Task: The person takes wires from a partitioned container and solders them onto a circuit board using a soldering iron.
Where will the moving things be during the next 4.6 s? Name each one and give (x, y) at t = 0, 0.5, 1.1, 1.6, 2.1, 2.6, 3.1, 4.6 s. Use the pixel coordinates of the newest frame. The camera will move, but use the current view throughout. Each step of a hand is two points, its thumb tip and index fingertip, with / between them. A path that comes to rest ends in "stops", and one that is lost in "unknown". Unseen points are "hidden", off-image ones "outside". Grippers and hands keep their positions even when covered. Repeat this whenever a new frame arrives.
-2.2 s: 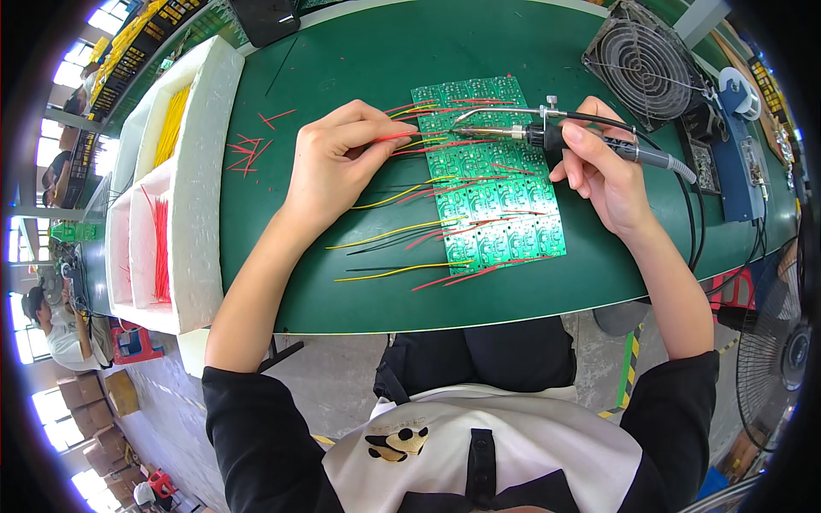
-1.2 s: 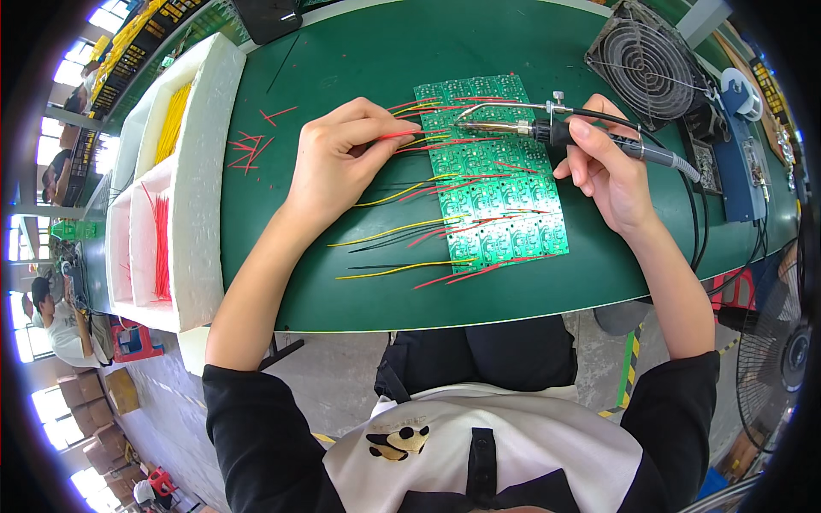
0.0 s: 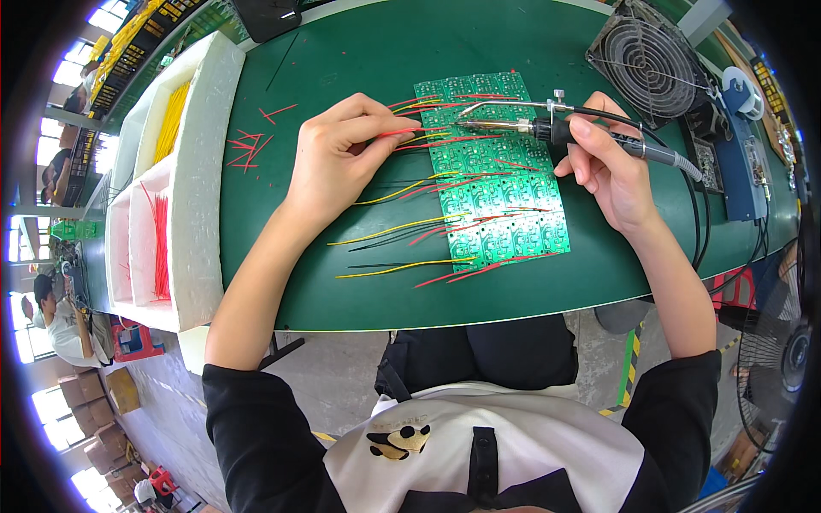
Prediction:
soldering iron with solder feed tube: (566, 132) (566, 131) (569, 130) (607, 122) (614, 181) (583, 202) (579, 205) (594, 200)
bunch of short red wires: hidden (395, 132) (396, 131) (319, 97) (393, 151) (396, 164) (404, 168) (403, 167)
right hand: (578, 121)/(584, 136) (576, 120)/(584, 134) (582, 120)/(587, 134) (609, 112)/(612, 127) (624, 173)/(618, 187) (594, 196)/(595, 206) (589, 203)/(593, 205) (607, 200)/(611, 205)

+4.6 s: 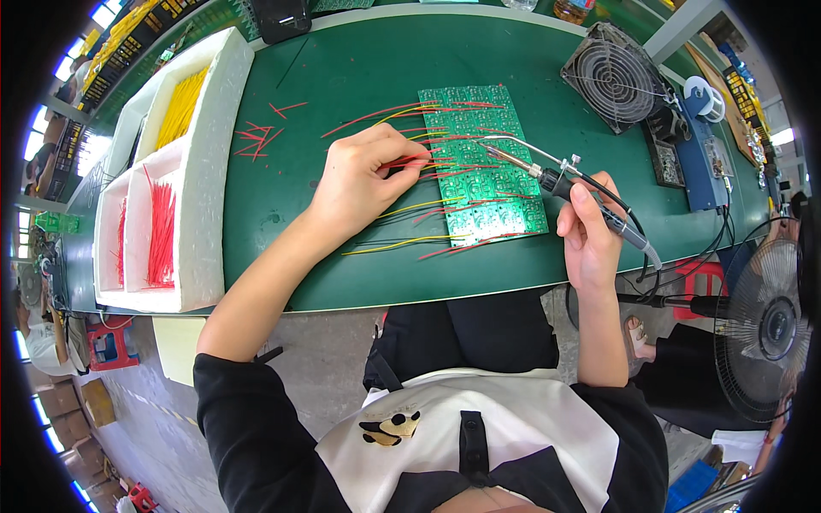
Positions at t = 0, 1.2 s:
soldering iron with solder feed tube: (567, 189) (549, 195)
bunch of short red wires: (404, 162) (423, 168)
right hand: (578, 187)/(581, 193) (554, 192)/(559, 194)

